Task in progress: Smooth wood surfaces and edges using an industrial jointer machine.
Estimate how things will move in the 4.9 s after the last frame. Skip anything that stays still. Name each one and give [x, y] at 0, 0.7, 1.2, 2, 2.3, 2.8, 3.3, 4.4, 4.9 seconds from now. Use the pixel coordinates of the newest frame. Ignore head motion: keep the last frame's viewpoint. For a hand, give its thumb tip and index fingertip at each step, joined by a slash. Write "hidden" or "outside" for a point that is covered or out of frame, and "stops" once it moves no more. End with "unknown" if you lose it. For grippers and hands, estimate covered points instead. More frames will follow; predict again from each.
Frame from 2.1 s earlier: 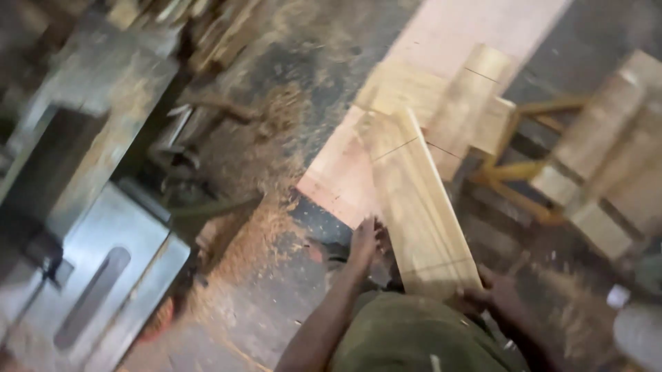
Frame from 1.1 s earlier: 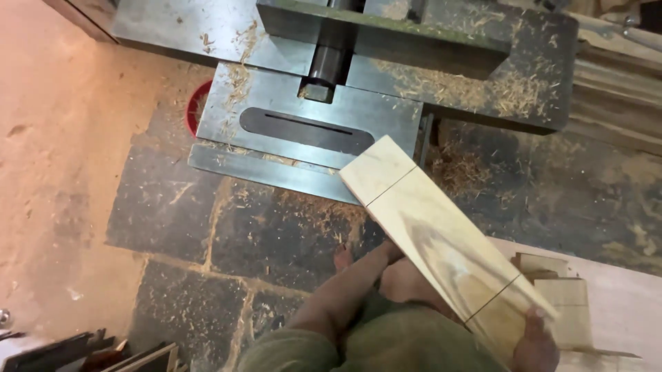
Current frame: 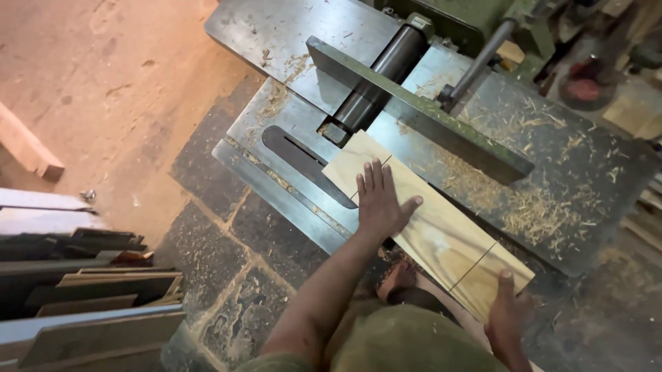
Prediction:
pale wooden board with two dark cross lines: [426, 222] [417, 208] [413, 201] [410, 193] [408, 189] [405, 185] [436, 217] [414, 201] [497, 276]
left hand: [421, 197]/[383, 164] [416, 179]/[376, 149] [412, 175]/[373, 144] [408, 165]/[368, 137] [405, 161]/[365, 133] [405, 158]/[365, 129] [433, 194]/[394, 158] [408, 180]/[375, 150] [479, 274]/[487, 257]
right hand: [507, 267]/[506, 280] [495, 245]/[501, 283] [491, 236]/[498, 273] [487, 224]/[493, 260] [484, 222]/[490, 254] [481, 220]/[479, 248] [507, 279]/[506, 293] [486, 252]/[493, 256] unknown

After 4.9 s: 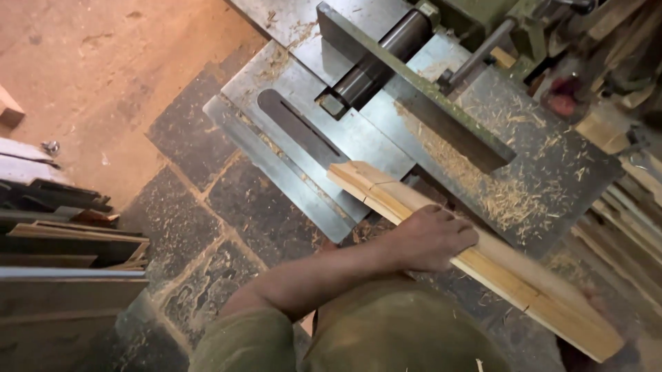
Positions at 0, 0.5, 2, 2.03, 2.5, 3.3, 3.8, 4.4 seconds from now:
pale wooden board with two dark cross lines: [471, 253] [454, 184] [399, 175] [399, 175] [395, 168] [366, 223] [324, 188] [307, 175]
left hand: [455, 250]/[464, 236] [442, 204]/[435, 193] [399, 147]/[371, 114] [399, 147]/[371, 113] [395, 139]/[366, 107] [348, 210]/[311, 186] [290, 210]/[259, 206] [274, 169]/[268, 187]

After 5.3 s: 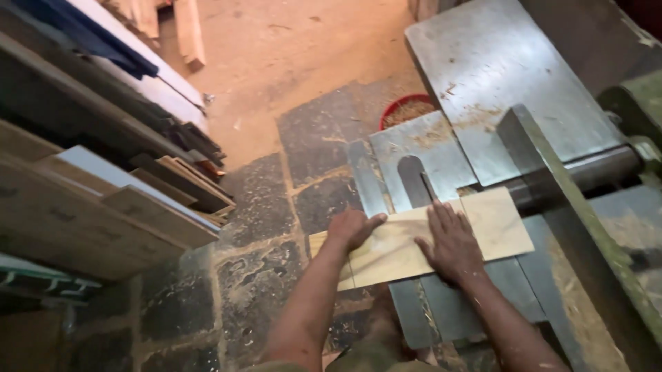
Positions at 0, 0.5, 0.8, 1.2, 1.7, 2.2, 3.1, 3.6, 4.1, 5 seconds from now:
pale wooden board with two dark cross lines: [422, 240] [412, 234] [407, 232] [405, 230] [435, 272] [438, 252] [426, 231] [423, 231] [418, 216] [426, 251]
left hand: [384, 216]/[365, 231] [380, 207]/[367, 227] [381, 204]/[362, 222] [379, 205]/[357, 224] [398, 245]/[373, 257] [392, 230]/[368, 250] [383, 207]/[361, 222] [381, 204]/[355, 223] [378, 190]/[356, 208] [373, 224]/[361, 222]
right hand: [418, 239]/[432, 207] [415, 229]/[430, 203] [412, 227]/[428, 200] [410, 227]/[427, 200] [440, 269]/[457, 240] [433, 243]/[449, 216] [423, 220]/[439, 199] [423, 218]/[440, 197] [415, 203]/[430, 181] [416, 240]/[434, 214]

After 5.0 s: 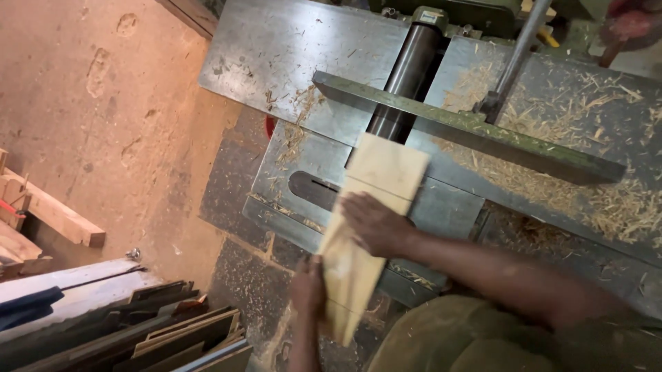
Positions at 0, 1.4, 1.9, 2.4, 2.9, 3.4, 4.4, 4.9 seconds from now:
pale wooden board with two dark cross lines: [368, 234] [359, 213] [340, 203] [320, 194] [387, 230] [402, 230] [381, 218] [359, 207]
left hand: [315, 256]/[309, 258] [315, 230]/[285, 238] [297, 218]/[266, 231] [279, 211]/[248, 223] [335, 248]/[298, 250] [345, 252]/[345, 282] [324, 243]/[327, 274] [305, 233]/[309, 262]
right hand: [351, 238]/[344, 206] [347, 217]/[341, 181] [327, 206]/[322, 171] [308, 198]/[303, 163] [365, 238]/[361, 200] [389, 231]/[383, 194] [368, 221]/[362, 184] [347, 211]/[340, 175]

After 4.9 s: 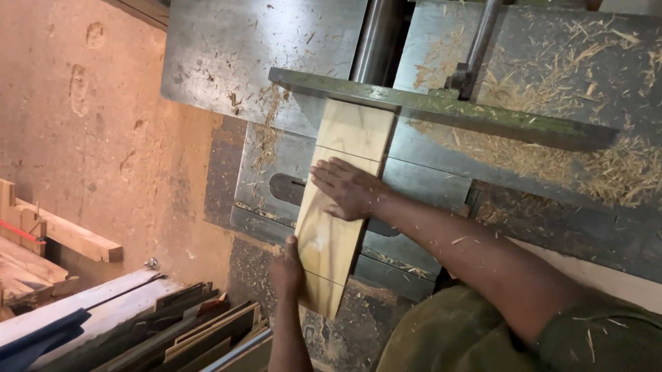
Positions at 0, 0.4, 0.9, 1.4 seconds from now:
pale wooden board with two dark cross lines: [341, 204] [330, 198] [312, 194] [299, 196]
left hand: [290, 236]/[301, 264] [279, 230]/[290, 256] [266, 224]/[275, 252] [255, 229]/[266, 249]
right hand: [327, 211]/[314, 174] [313, 205]/[302, 168] [298, 200]/[286, 164] [285, 205]/[272, 171]

